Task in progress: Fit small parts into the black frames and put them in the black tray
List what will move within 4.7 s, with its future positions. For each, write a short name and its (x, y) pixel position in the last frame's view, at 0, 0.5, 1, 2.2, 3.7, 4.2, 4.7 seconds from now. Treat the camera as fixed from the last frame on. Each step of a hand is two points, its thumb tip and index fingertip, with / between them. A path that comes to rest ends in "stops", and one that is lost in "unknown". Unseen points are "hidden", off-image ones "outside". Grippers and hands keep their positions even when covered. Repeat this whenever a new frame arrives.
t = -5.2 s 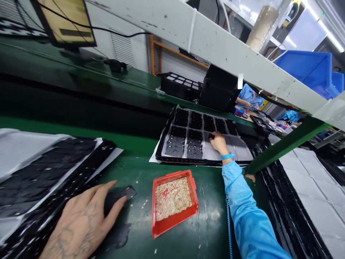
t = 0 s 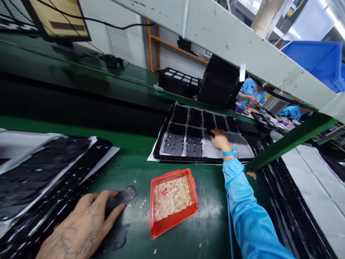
black plastic frame: hidden hidden hidden (122, 209) (129, 196) (133, 196) (130, 207)
right hand: (213, 136)/(211, 131) (210, 136)/(207, 133) (180, 173)/(175, 173) (149, 208)/(136, 206) (169, 188)/(163, 194) (155, 193)/(153, 192) (141, 221)/(123, 223)

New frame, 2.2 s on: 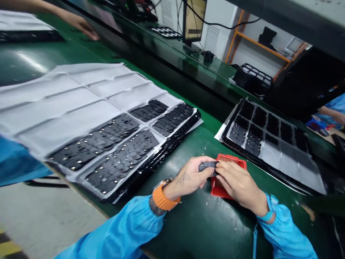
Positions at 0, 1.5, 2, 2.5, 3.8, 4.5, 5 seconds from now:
left hand: (218, 169)/(217, 166) (211, 165)/(213, 157) (213, 167)/(214, 157) (209, 178)/(220, 165) (215, 176)/(220, 164) (213, 167)/(215, 158) (215, 168)/(217, 158)
right hand: (219, 177)/(215, 171) (228, 171)/(223, 173) (224, 169)/(224, 167) (213, 183)/(206, 176) (215, 183)/(210, 178) (229, 170)/(227, 173) (226, 165)/(224, 162)

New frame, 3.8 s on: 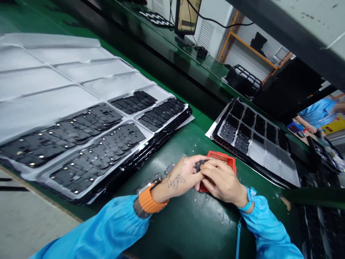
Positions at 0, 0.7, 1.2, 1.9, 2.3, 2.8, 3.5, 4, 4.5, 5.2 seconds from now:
black plastic frame: (201, 165) (202, 158) (204, 159) (207, 165) (209, 167) (207, 166) (203, 170) (200, 161) (204, 168) (209, 176)
left hand: (205, 172)/(210, 160) (203, 163)/(205, 154) (205, 164)/(208, 154) (207, 169)/(212, 159) (208, 171)/(213, 160) (204, 158)/(209, 160) (199, 160)/(203, 165) (203, 162)/(199, 149) (205, 169)/(210, 158) (205, 177)/(213, 163)
right hand: (205, 178)/(200, 173) (218, 166)/(216, 169) (216, 161)/(214, 158) (214, 158)/(215, 162) (216, 158)/(219, 164) (214, 159)/(216, 164) (210, 167)/(211, 170) (210, 166)/(209, 165) (213, 175)/(215, 178) (215, 173)/(212, 173)

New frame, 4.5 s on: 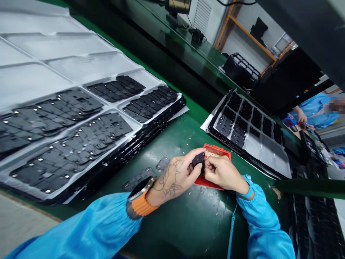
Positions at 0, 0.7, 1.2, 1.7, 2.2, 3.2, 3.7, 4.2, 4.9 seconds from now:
black plastic frame: (198, 162) (204, 171) (224, 146) (256, 134) (255, 134) stops
black plastic frame: (163, 164) (163, 164) (168, 166) (171, 168) (174, 168) (193, 160) (192, 154) (195, 157) (191, 154)
left hand: (199, 163)/(206, 151) (200, 171)/(208, 156) (197, 161)/(196, 137) (170, 165)/(172, 155) (173, 164)/(178, 159) (199, 164)/(199, 164) (199, 157)/(193, 154) (202, 156)/(198, 156) (198, 154)/(199, 153)
right hand: (208, 169)/(210, 172) (210, 167)/(207, 167) (232, 148)/(229, 144) (260, 136)/(257, 131) (254, 137)/(255, 131) (205, 162)/(204, 156) (215, 152)/(214, 154) (206, 161)/(200, 156) (202, 164)/(201, 159)

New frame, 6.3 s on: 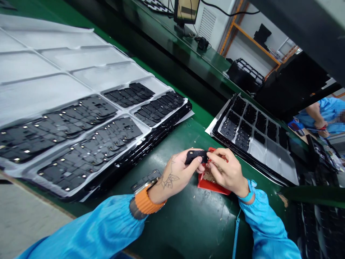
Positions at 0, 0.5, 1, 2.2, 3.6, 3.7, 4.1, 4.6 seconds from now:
black plastic frame: (197, 157) (198, 159) (198, 165) (196, 168) (199, 157) stops
left hand: (201, 156)/(203, 153) (204, 160)/(206, 155) (202, 167)/(203, 169) (201, 171)/(199, 174) (205, 157)/(201, 153) stops
right hand: (213, 163)/(209, 159) (209, 169)/(207, 164) (203, 176)/(199, 172) (201, 180)/(197, 173) (217, 164)/(210, 167) (216, 164)/(209, 169) (222, 165)/(213, 166) (212, 162)/(209, 155)

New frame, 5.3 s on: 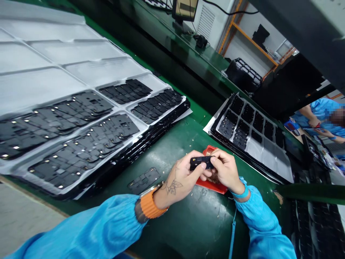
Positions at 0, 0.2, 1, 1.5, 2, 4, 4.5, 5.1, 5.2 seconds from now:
black plastic frame: (202, 163) (203, 163) (202, 164) (198, 159) (199, 164) (255, 140) stops
black plastic frame: (143, 181) (143, 181) (143, 181) (143, 181) (143, 181) (161, 177) (206, 165) (196, 160) (196, 160)
left hand: (207, 163)/(205, 161) (208, 164)/(206, 161) (199, 154)/(201, 158) (198, 159)/(200, 148) (198, 163)/(205, 153) (165, 174)/(165, 165) (209, 167)/(210, 161) (204, 164)/(206, 158) (204, 164)/(206, 158)
right hand: (210, 157)/(211, 164) (212, 157)/(212, 165) (207, 161)/(206, 165) (209, 163)/(206, 164) (209, 172)/(211, 175) (254, 143)/(254, 138) (227, 161)/(225, 156) (207, 172)/(204, 167) (207, 171)/(204, 166)

